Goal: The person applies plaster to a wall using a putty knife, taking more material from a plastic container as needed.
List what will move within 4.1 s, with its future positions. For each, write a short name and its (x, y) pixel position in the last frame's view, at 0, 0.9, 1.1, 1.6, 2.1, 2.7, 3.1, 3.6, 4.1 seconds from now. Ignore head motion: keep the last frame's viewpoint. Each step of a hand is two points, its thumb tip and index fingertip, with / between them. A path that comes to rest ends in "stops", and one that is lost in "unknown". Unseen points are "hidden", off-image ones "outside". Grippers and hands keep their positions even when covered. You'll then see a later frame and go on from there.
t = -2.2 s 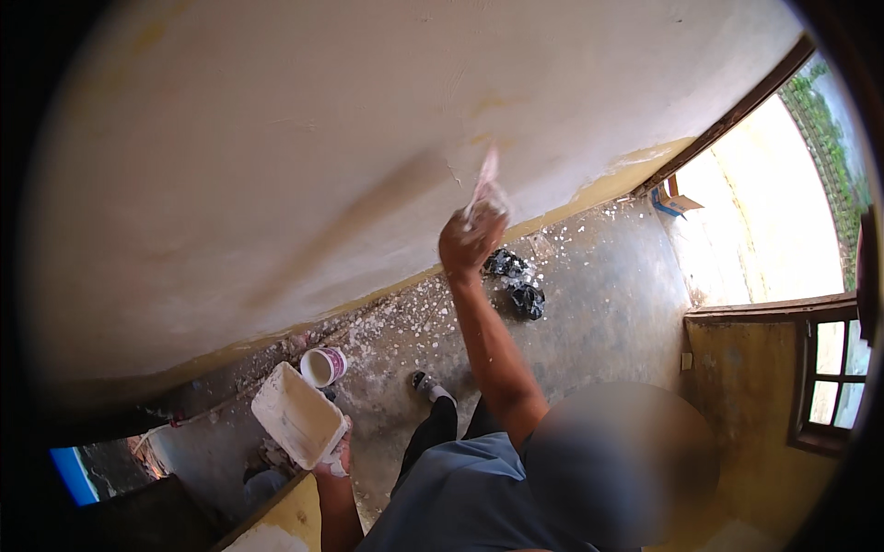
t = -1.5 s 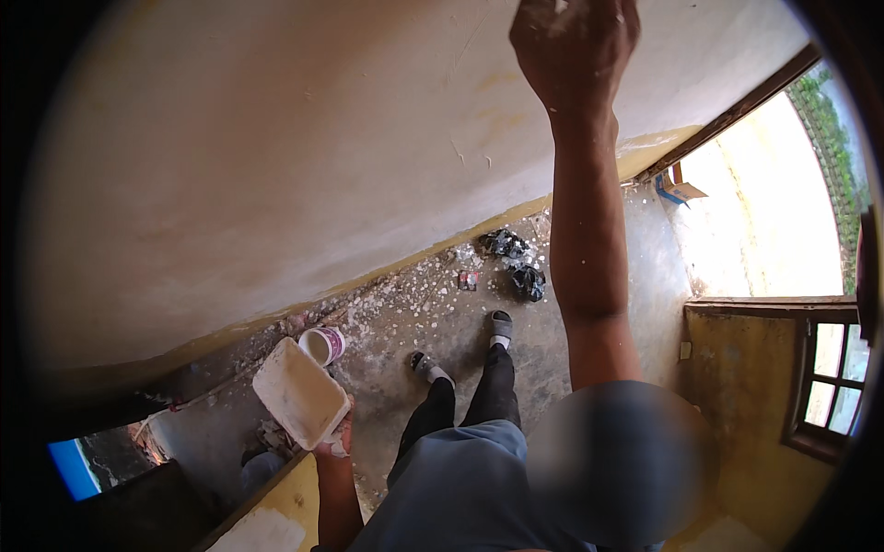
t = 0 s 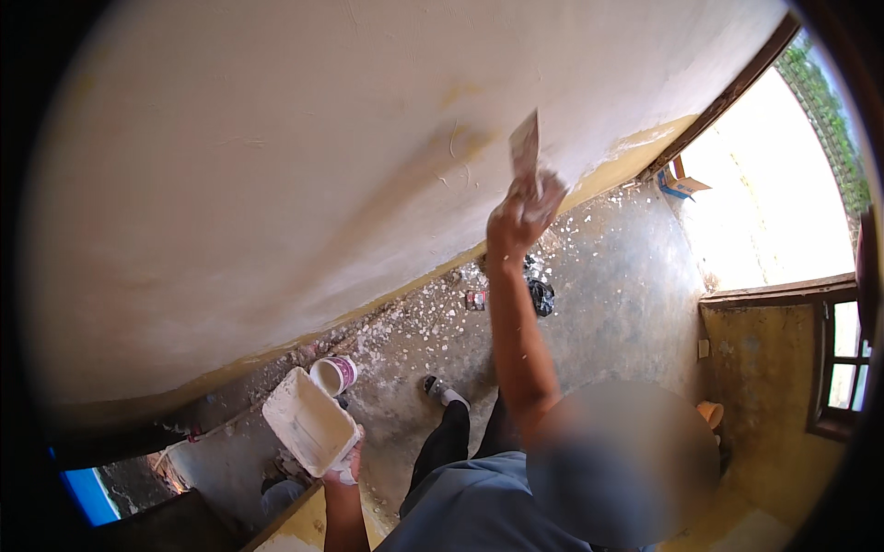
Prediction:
white rectangular plastic plaster container: (311, 422) (308, 424) (309, 425) (305, 426) (299, 434) (304, 418) (303, 425) (310, 406) (304, 400)
red plastic putty knife: (525, 149) (452, 232) (532, 209) (471, 187) (485, 228) (495, 99) (512, 185) (489, 87) hidden
left hand: (292, 437)/(311, 403) (291, 440)/(313, 407) (293, 441)/(314, 409) (292, 444)/(309, 410) (288, 450)/(302, 416) (295, 442)/(305, 408) (295, 446)/(305, 415) (293, 429)/(304, 395) (287, 421)/(298, 387)
right hand: (518, 180)/(529, 170) (460, 240)/(470, 225) (529, 220)/(542, 212) (465, 209)/(476, 196) (491, 225)/(487, 223) (527, 118)/(513, 100) (517, 182)/(522, 172) (504, 66)/(502, 62) unknown

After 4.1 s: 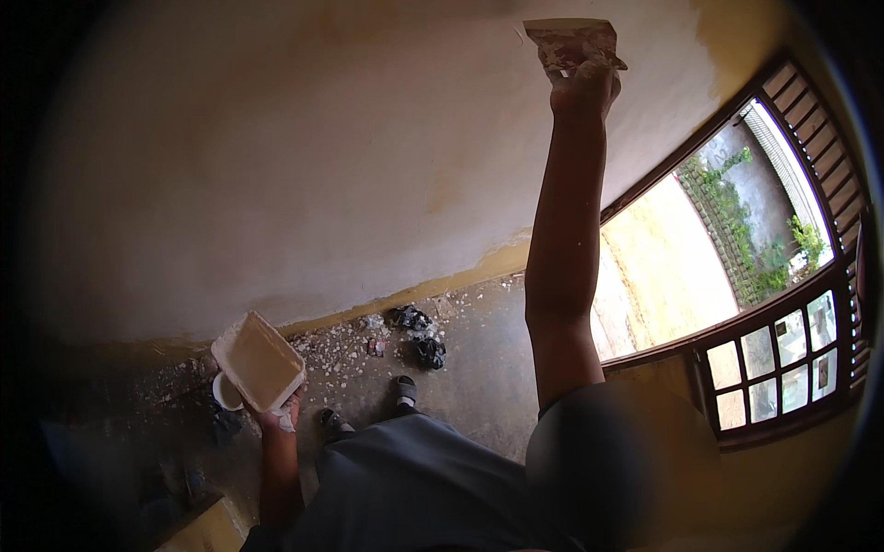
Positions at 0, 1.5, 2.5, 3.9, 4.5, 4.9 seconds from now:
red plastic putty knife: (570, 43) (446, 193) hidden (418, 164) (482, 100) (645, 48)
right hand: (579, 46)/(584, 38) (461, 192)/(453, 186) (638, 31)/(628, 25) (438, 156)/(428, 160) (519, 100)/(503, 104) (620, 65)/(634, 58)

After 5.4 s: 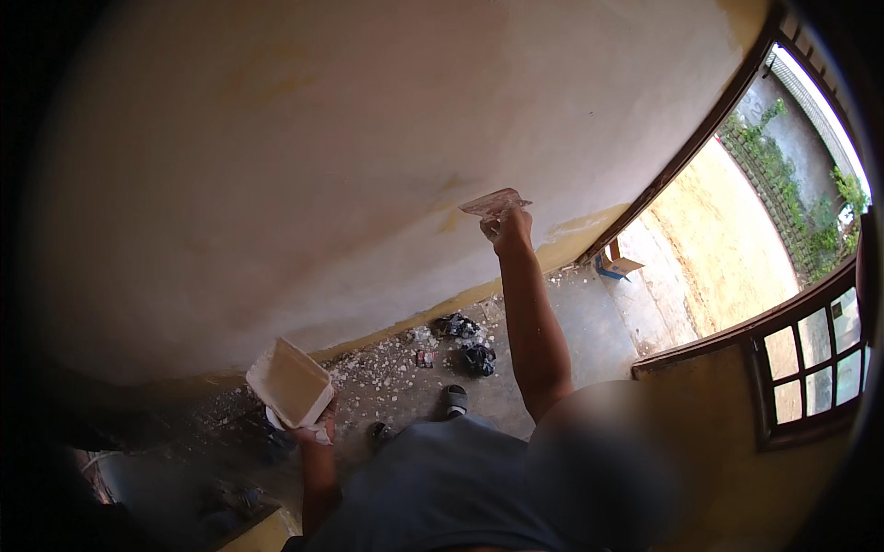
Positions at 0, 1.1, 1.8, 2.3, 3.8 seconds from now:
white rectangular plastic plaster container: (290, 384) (283, 390) (286, 391) (283, 396) (325, 385)
red plastic putty knife: (495, 204) hidden (596, 73) outside (568, 44)
left hand: (271, 401)/(284, 373) (265, 408)/(280, 380) (268, 407)/(282, 379) (271, 414)/(281, 386) (313, 408)/(321, 377)
right hand: (504, 202)/(498, 200) outside (586, 94)/(599, 75) outside (584, 56)/(581, 45)

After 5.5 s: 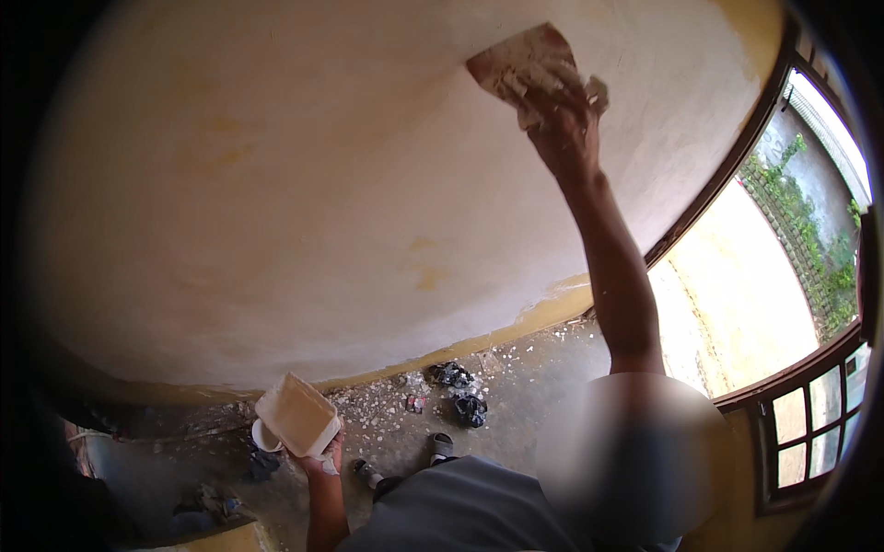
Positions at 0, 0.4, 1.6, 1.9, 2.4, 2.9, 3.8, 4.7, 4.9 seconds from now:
white rectangular plastic plaster container: (297, 415) (299, 414) (320, 385) (325, 367) (295, 369) (296, 359) (331, 358) (325, 353) (318, 355)
red plastic putty knife: (521, 62) hidden (594, 124) (521, 46) (510, 42) (436, 154) (337, 347) (502, 204) (577, 89)
left hand: (276, 432)/(294, 404) (279, 427)/(297, 398) (297, 398)/(317, 366) (295, 379)/(320, 352) (271, 377)/(298, 352) (270, 367)/(293, 343) (305, 351)/(330, 333) (294, 357)/(316, 339) (289, 358)/(318, 343)
right hand: (529, 104)/(518, 90) outside (602, 144)/(592, 130) (524, 82)/(527, 68) (526, 88)/(517, 64) outside (346, 344)/(357, 301) (518, 229)/(527, 214) (560, 137)/(566, 114)

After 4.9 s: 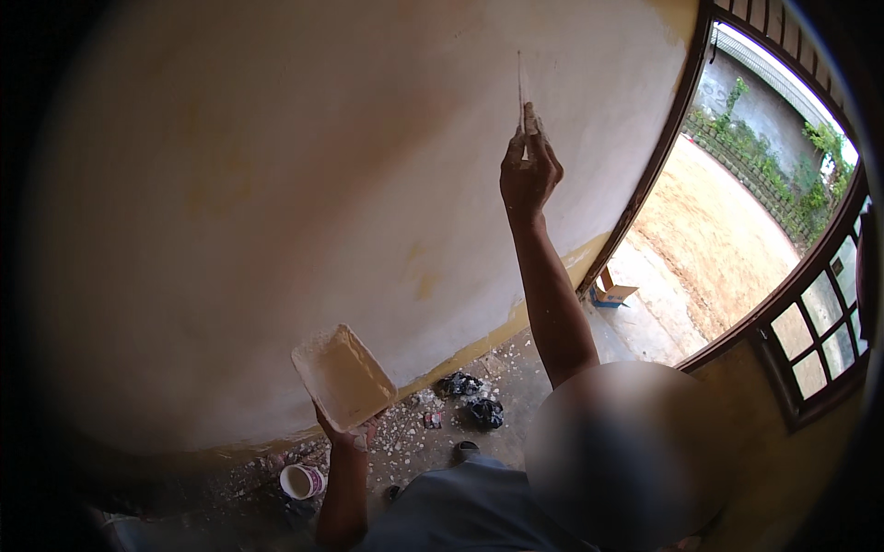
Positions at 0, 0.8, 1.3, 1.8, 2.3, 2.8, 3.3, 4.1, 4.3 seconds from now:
white rectangular plastic plaster container: (343, 378) (341, 385) (345, 388) (340, 387) (351, 382) (362, 372) stops
red plastic putty knife: (522, 97) (439, 122) (549, 140) (476, 138) (416, 68) (470, 164) (385, 356) (360, 368) (365, 364)
left hand: (316, 388)/(340, 368) (310, 401)/(330, 376) (315, 400)/(337, 377) (312, 403)/(331, 378) (324, 398)/(343, 373) (337, 387)/(351, 365) (338, 377)/(351, 358) stops
right hand: (516, 139)/(517, 119) (466, 144)/(463, 127) (558, 138)/(557, 137) (490, 149)/(485, 140) (434, 67)/(427, 56) (484, 187)/(475, 171) (394, 343)/(386, 313) (363, 359)/(356, 336) (371, 353)/(367, 341)

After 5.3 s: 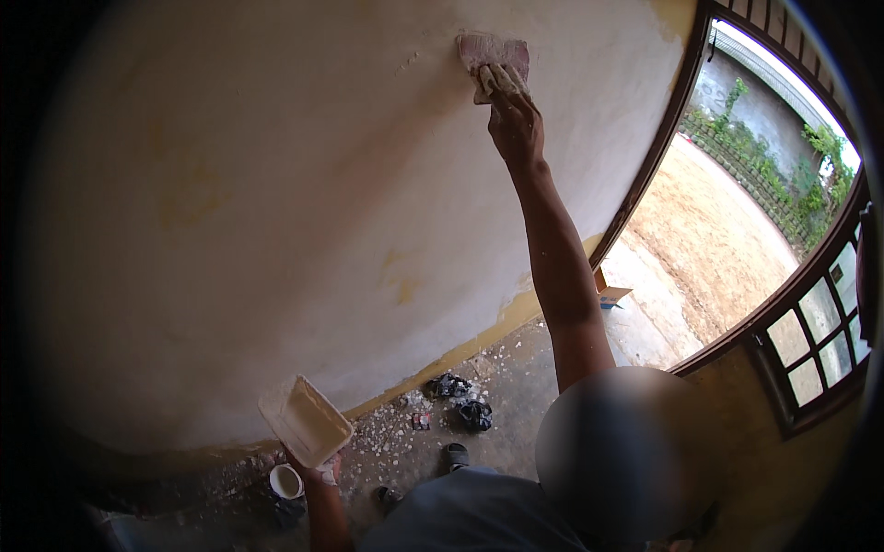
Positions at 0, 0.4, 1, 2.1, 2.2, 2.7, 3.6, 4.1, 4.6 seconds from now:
white rectangular plastic plaster container: (305, 422) (302, 428) (296, 435) (337, 405) (337, 400) (345, 382) stops
red plastic putty knife: (493, 59) (533, 77) outside (396, 11) outside outside (516, 33) (484, 24) hidden
left hand: (280, 439)/(292, 419) (280, 442)/(296, 421) (276, 449)/(291, 429) (314, 420)/(330, 395) (311, 414)/(327, 388) (318, 396)/(334, 372) stops
right hand: (499, 102)/(488, 83) (553, 66)/(561, 66) (502, 14)/outside (433, 24)/(410, 14) outside (466, 17)/(446, 12) (513, 36)/(523, 23) (510, 46)/(494, 26) outside

